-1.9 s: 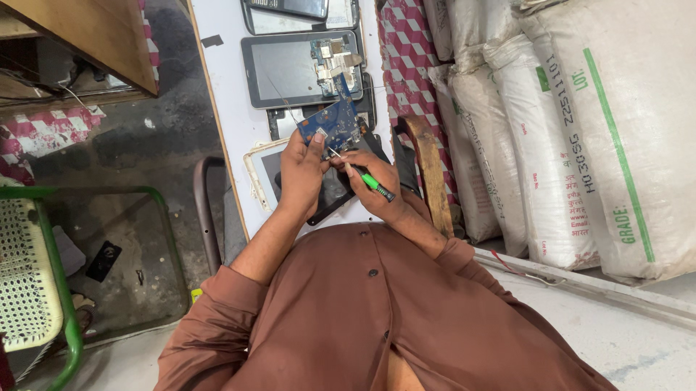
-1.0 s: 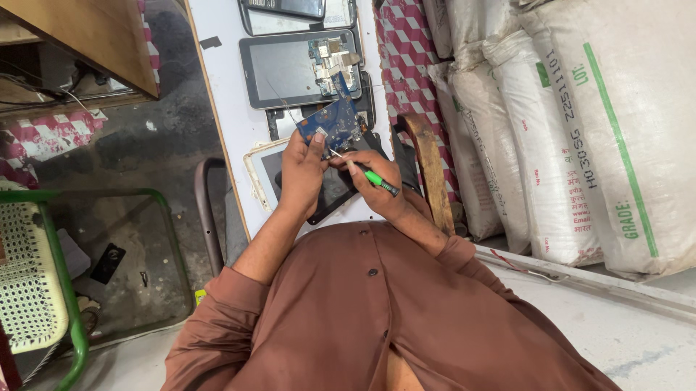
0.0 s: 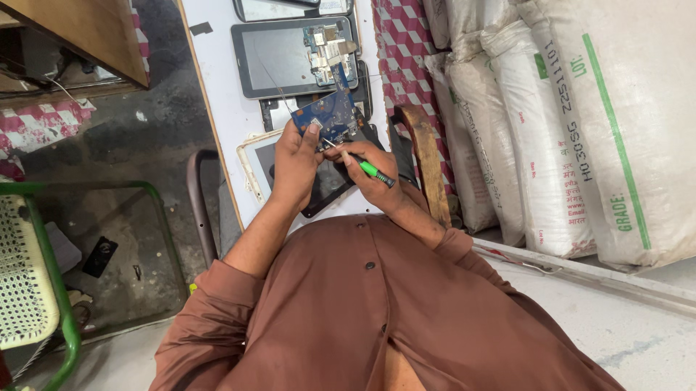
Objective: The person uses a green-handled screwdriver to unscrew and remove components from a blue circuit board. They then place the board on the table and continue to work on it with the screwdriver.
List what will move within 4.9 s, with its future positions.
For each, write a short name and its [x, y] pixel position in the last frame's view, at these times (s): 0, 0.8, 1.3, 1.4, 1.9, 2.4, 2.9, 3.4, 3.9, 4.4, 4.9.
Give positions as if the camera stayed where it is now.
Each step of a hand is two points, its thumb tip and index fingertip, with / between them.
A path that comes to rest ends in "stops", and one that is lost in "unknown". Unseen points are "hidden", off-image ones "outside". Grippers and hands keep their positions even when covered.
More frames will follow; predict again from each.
green-handled screwdriver: [368, 168] [375, 166] [370, 167] [370, 167] [369, 166] [372, 165] [371, 165] [370, 165] [370, 164] [371, 165] [386, 159]
right hand: [347, 158]/[340, 148] [351, 156]/[342, 150] [348, 155]/[339, 148] [349, 155]/[339, 149] [346, 155]/[338, 150] [350, 154]/[340, 149] [349, 153]/[338, 148] [348, 155]/[337, 148] [348, 153]/[339, 150] [349, 155]/[339, 152] [360, 151]/[353, 145]

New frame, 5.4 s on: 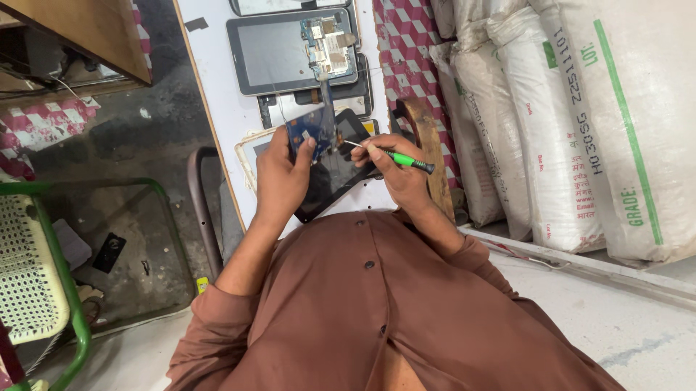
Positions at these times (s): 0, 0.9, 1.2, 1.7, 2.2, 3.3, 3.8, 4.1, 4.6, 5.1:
blue circuit board: [314, 130] [331, 168] [336, 168] [337, 164] [333, 158] stops
green-handled screwdriver: [400, 159] [392, 166] [388, 171] [424, 151] [469, 120] [448, 120] [443, 120] stops
left hand: [310, 141]/[302, 139] [325, 169]/[311, 142] [325, 169]/[321, 159] [297, 156]/[307, 150] [277, 135]/[270, 148] [272, 43]/[270, 51] [231, 87]/[230, 84] [218, 80]/[214, 57] [202, 88]/[190, 63] [231, 110]/[219, 90]
right hand: [375, 151]/[366, 145] [364, 162]/[359, 153] [358, 171]/[353, 163] [406, 138]/[389, 134] [452, 97]/[443, 93] [435, 99]/[430, 94] [430, 101]/[426, 99] stops

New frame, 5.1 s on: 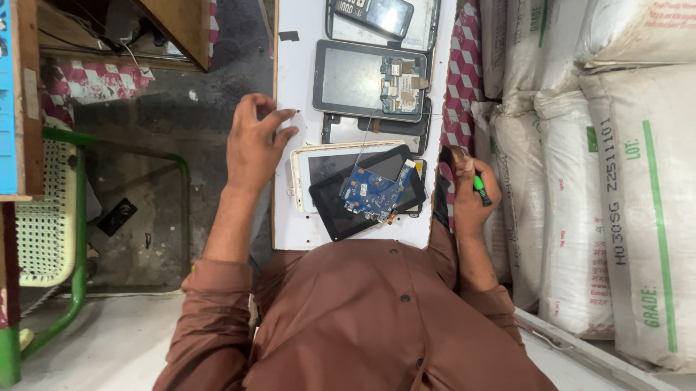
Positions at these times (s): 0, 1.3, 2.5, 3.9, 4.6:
blue circuit board: [372, 192] [375, 192] [369, 188] [393, 175] [383, 165]
green-handled screwdriver: [477, 184] [444, 199] [421, 211] [441, 176] [452, 177]
left hand: [294, 131]/[291, 112] [360, 202]/[360, 158] [351, 159]/[360, 150] [377, 189]/[383, 171] [366, 175]/[370, 152]
right hand: [469, 162]/[466, 159] [423, 181]/[424, 171] [391, 212]/[403, 201] [414, 160]/[425, 161] [438, 161]/[433, 147]

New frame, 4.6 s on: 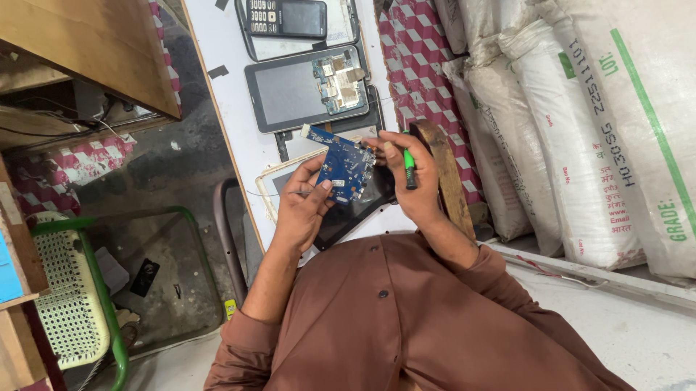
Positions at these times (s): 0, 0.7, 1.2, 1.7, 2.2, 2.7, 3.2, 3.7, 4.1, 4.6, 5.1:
blue circuit board: [346, 166] [352, 171] [351, 173] [350, 173] [346, 174] [347, 166] [359, 167] [364, 180] [359, 171] [354, 173] [352, 173]
green-handled screwdriver: [409, 161] [415, 160] [414, 160] [409, 163] [408, 162] [403, 164] [411, 160] [409, 157] [428, 153] [384, 193] [386, 183]
left hand: [329, 182]/[329, 158] [333, 184]/[337, 161] [331, 182]/[337, 160] [331, 183]/[335, 161] [325, 183]/[330, 163] [327, 180]/[330, 158] [331, 180]/[336, 157] [337, 180]/[345, 162] [330, 169]/[343, 150] [336, 174]/[344, 150] [334, 166]/[339, 149]
right hand: [389, 149]/[382, 137] [383, 155]/[389, 149] [383, 155]/[388, 151] [379, 157]/[379, 150] [379, 158]/[379, 151] [373, 163]/[376, 144] [379, 160]/[385, 144] [378, 161]/[380, 143] [431, 158]/[420, 118] [364, 185]/[362, 170] [365, 176]/[361, 164]

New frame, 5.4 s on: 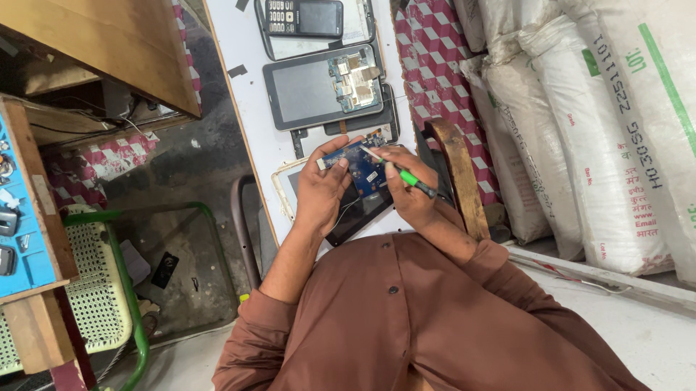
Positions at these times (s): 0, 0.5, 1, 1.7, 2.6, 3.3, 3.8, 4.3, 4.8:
right hand: [387, 165]/[382, 155] [394, 169]/[386, 143] [377, 162]/[376, 152] [377, 167]/[375, 157] stops

